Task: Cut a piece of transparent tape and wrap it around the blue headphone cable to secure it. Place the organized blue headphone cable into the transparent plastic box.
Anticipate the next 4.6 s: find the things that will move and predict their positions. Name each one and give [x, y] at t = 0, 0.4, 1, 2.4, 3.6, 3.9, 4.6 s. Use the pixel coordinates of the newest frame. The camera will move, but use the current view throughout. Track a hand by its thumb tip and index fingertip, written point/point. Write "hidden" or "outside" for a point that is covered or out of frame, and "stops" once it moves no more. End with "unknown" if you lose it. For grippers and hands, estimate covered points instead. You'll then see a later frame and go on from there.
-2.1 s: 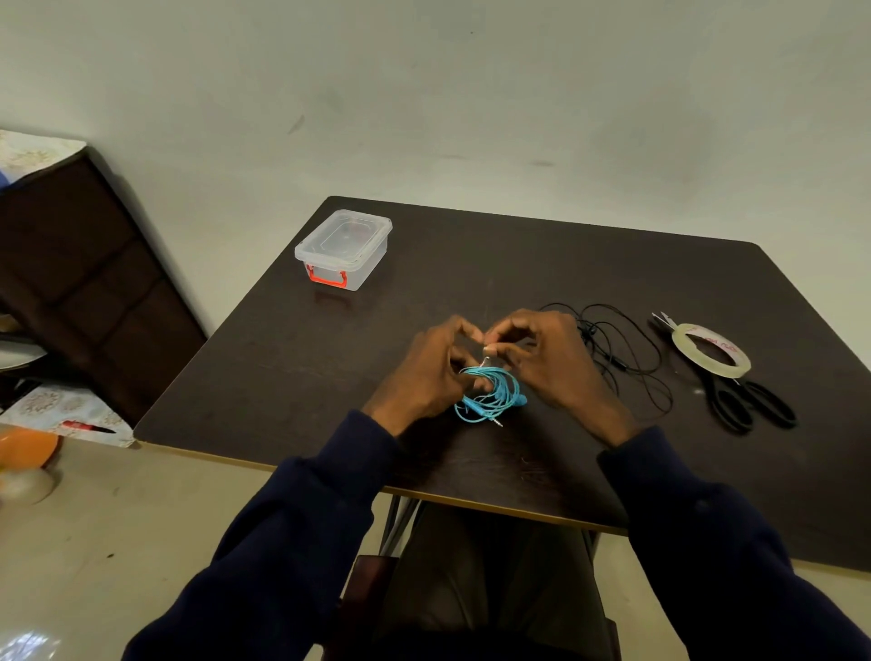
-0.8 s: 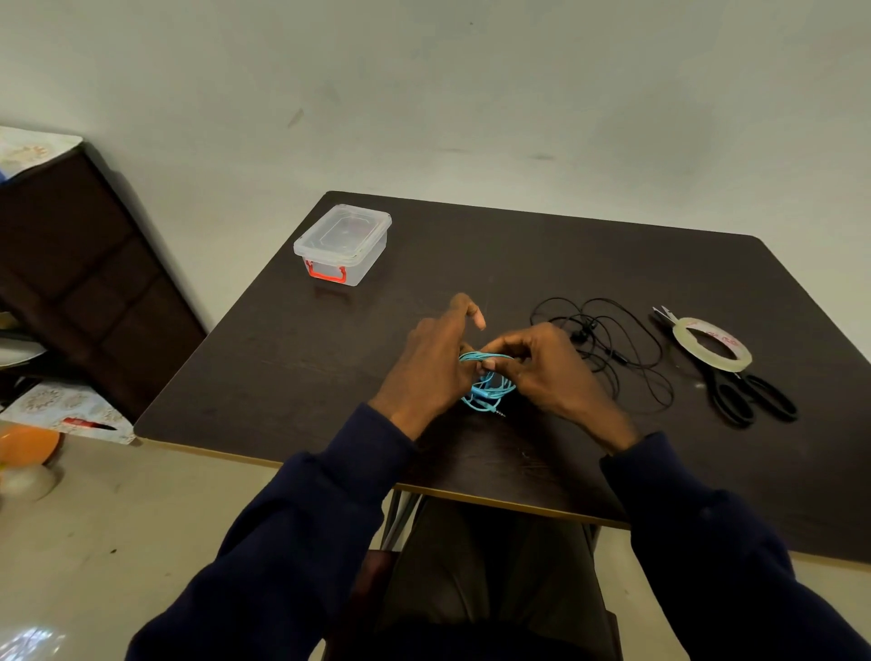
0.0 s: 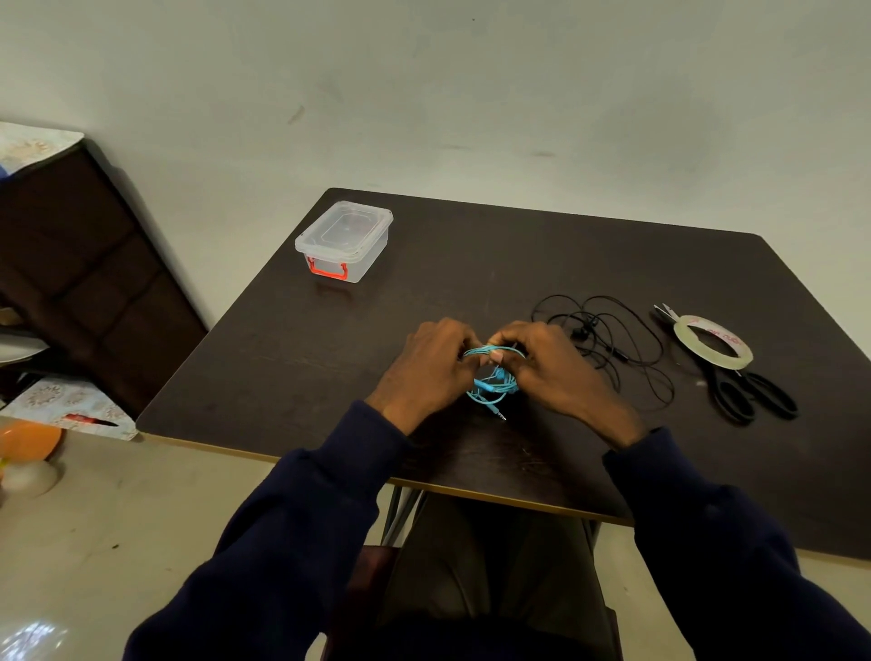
blue earphones: [493, 379] [491, 379] [495, 382] [498, 362] [499, 345] [496, 344] [509, 341]
left hand: [486, 354]/[480, 353] [480, 354]/[484, 368] [479, 359]/[479, 370] [485, 325]/[486, 349] [482, 311]/[481, 316] [479, 311]/[480, 310] [359, 294]/[353, 292]
right hand: [493, 354]/[485, 351] [486, 360]/[483, 348] [502, 368]/[491, 346] [509, 353]/[498, 340] [519, 343]/[512, 322] [514, 345]/[503, 324] [523, 337]/[524, 321]

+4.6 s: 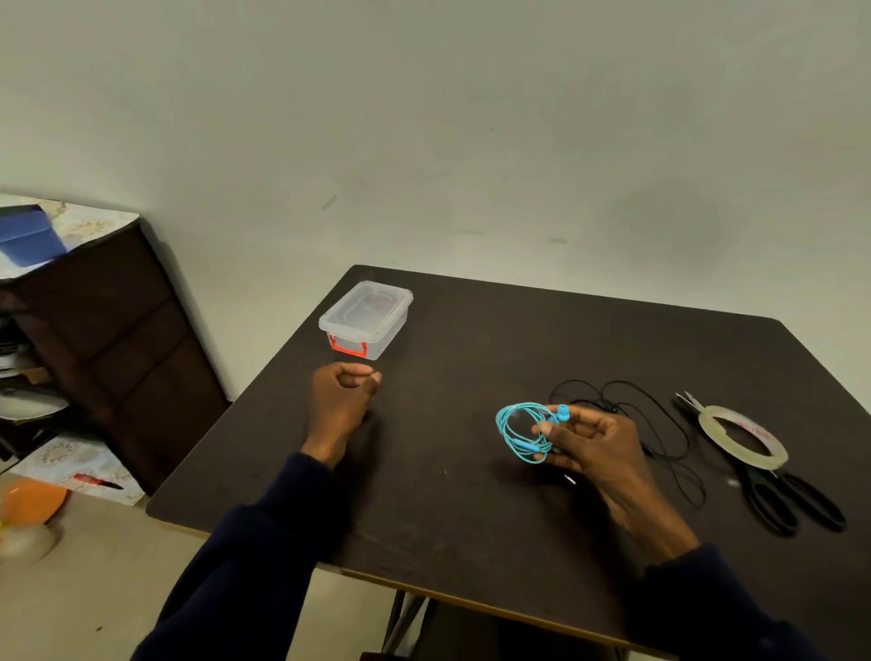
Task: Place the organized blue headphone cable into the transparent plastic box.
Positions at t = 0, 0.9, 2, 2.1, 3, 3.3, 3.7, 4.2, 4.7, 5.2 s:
blue earphones: [527, 431] [467, 367] [602, 419] [599, 419] [623, 396] [563, 406] [484, 423] [475, 421] stops
clear plastic box with red handles: [367, 331] [370, 335] [510, 442] [510, 440] [504, 426] stops
clear plastic lid: [366, 309] [369, 318] [511, 421] [511, 420] [495, 383] [460, 350] stops
left hand: [378, 375]/[372, 372] [395, 353]/[361, 330] [466, 469]/[477, 388] [480, 480]/[477, 380] [468, 421]/[455, 363] [448, 386]/[438, 366] [447, 378]/[436, 359] stops
right hand: [541, 428]/[542, 410] [495, 370]/[497, 356] [604, 416]/[606, 397] [598, 415]/[599, 395] [625, 398]/[625, 382] [572, 401]/[574, 382] [496, 416]/[499, 398] [485, 419]/[500, 398] [504, 413]/[510, 399] [519, 403]/[516, 399]

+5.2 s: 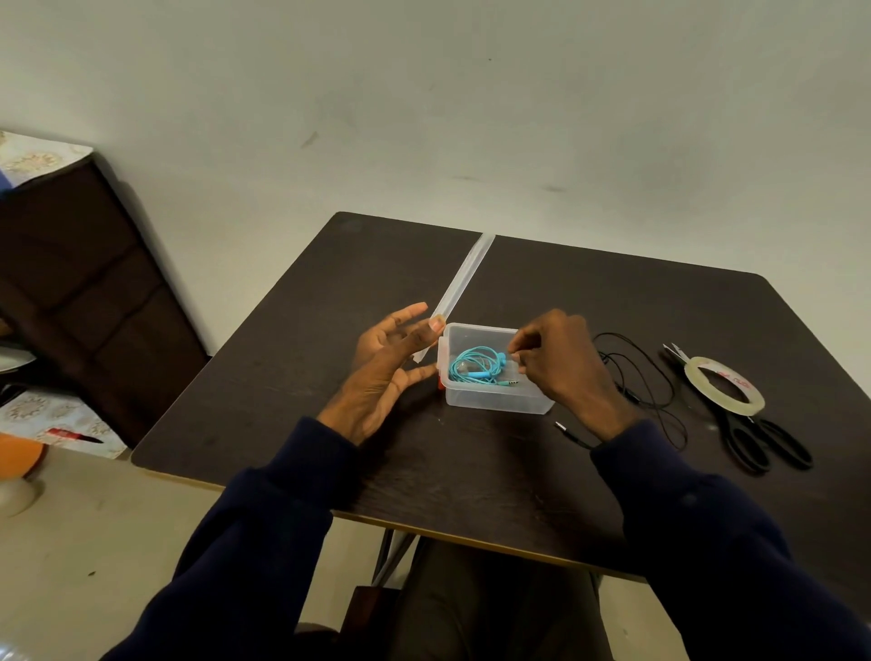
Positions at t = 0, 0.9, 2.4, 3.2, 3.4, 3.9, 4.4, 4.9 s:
clear plastic box with red handles: [498, 369] [498, 369] [493, 369] [496, 364] [490, 362] [448, 348] [414, 342] [408, 338]
clear plastic lid: [456, 292] [454, 294] [453, 301] [371, 305] [360, 331] [345, 338] [326, 337] [321, 333]
left hand: [442, 323]/[429, 308] [435, 330]/[430, 318] [431, 324]/[419, 304] [346, 293]/[357, 310] [319, 310]/[354, 327] [303, 335]/[310, 344] [272, 338]/[287, 336] [283, 324]/[275, 319]
right hand: [514, 353]/[510, 350] [552, 343]/[554, 340] [551, 364]/[550, 359] [554, 368]/[552, 365] [546, 366]/[544, 364] [503, 352]/[503, 351] [473, 346]/[474, 345] [480, 343]/[477, 344]

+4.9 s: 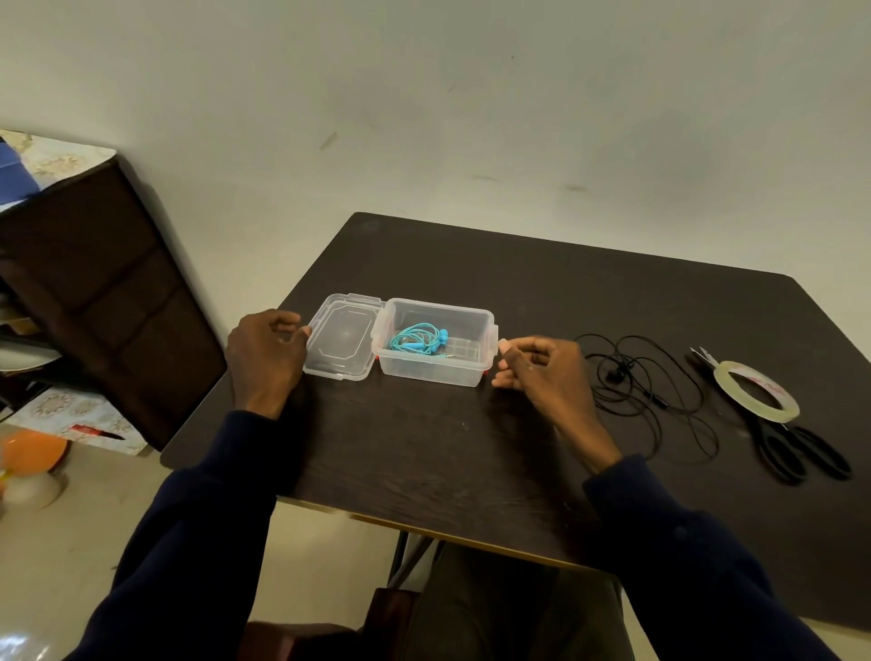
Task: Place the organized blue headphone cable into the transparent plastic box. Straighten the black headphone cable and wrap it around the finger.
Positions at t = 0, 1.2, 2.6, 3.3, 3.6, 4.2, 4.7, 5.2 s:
clear plastic box with red handles: [435, 342] [460, 346] stops
black earphones: [637, 384] [637, 384] [643, 381] [672, 381] [658, 385] [660, 390] [673, 392] [665, 395]
left hand: [306, 326]/[298, 321] [567, 398]/[574, 382] [555, 411]/[576, 409] [515, 325]/[551, 305] [566, 400]/[591, 405] [536, 419]/[554, 435] [519, 391]/[545, 399] [546, 424]/[564, 447]
right hand: [505, 346]/[501, 348] [657, 395]/[655, 378] [670, 395]/[645, 360] [645, 331]/[634, 322] [637, 336]/[630, 329] [662, 345]/[657, 339] [672, 332]/[665, 329] [680, 350]/[671, 345]

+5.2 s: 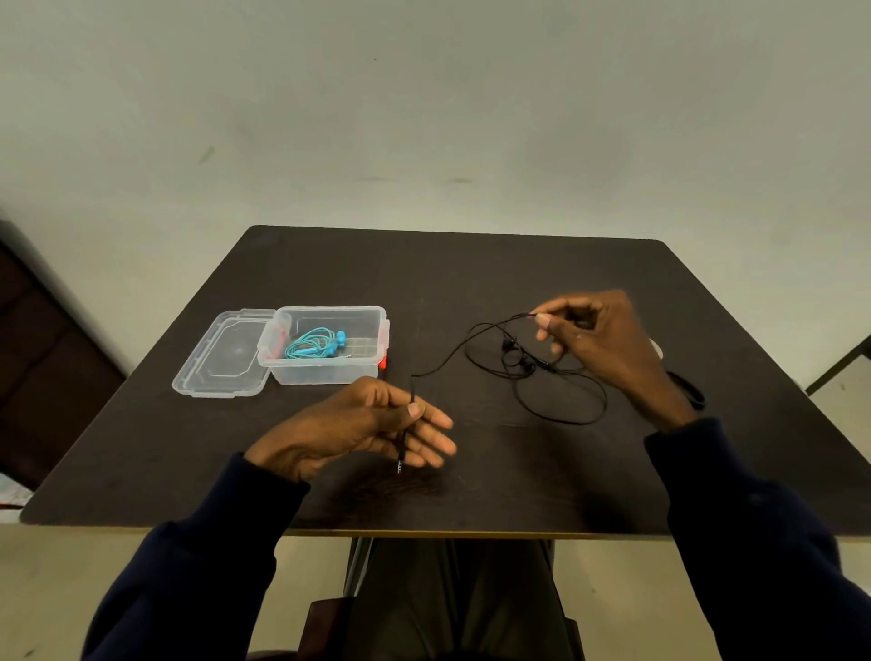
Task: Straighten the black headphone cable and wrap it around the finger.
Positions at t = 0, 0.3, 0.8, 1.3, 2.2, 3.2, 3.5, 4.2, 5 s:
black earphones: [516, 358] [513, 358] [540, 357] [520, 363] [497, 365] [457, 355] [506, 344] [516, 329] [493, 360]
left hand: [424, 405]/[448, 423] [425, 393]/[455, 396] [441, 378]/[476, 358] [422, 306]/[438, 264] [448, 321]/[471, 340] [436, 330]/[465, 347] [456, 316]/[469, 351] [381, 279]/[384, 288] [380, 287]/[394, 299]
right hand: [540, 317]/[534, 314] [534, 327]/[528, 319] [445, 358]/[432, 331] [425, 377]/[425, 397] [467, 298]/[462, 297] [469, 348]/[465, 346] [469, 300]/[467, 289] [531, 339]/[511, 326] [552, 334]/[548, 296]

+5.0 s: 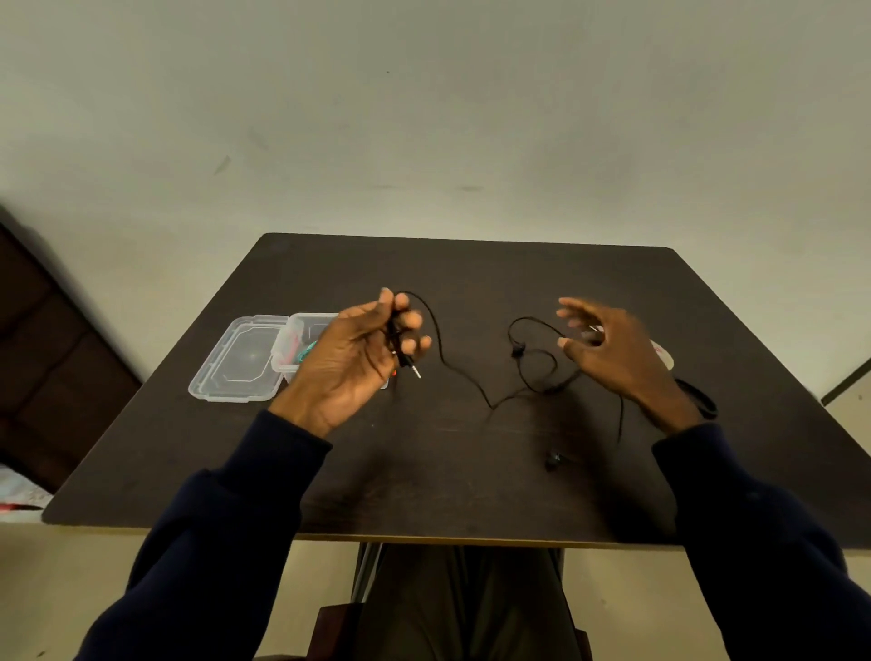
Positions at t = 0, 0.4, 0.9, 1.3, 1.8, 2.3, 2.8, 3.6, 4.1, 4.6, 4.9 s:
black earphones: [504, 368] [475, 359] [460, 351] [437, 340] [450, 365] [430, 354] [435, 340] [452, 353] [422, 317] [484, 355] [458, 351]
left hand: [392, 295]/[406, 307] [446, 304]/[464, 319] [463, 321]/[489, 320] [442, 315]/[444, 285] [450, 338]/[476, 373] [423, 312]/[451, 310] [423, 301]/[444, 292] [432, 306]/[445, 324] [410, 285]/[433, 270] [470, 327]/[485, 367] [444, 294]/[458, 349]
right hand: [562, 342]/[558, 304] [490, 315]/[467, 320] [463, 353]/[451, 355] [450, 394]/[435, 404] [464, 335]/[465, 331] [463, 362]/[449, 363] [458, 409]/[448, 412] [485, 327]/[478, 329] [446, 381]/[428, 363] [487, 343]/[486, 337] [491, 293]/[489, 296]

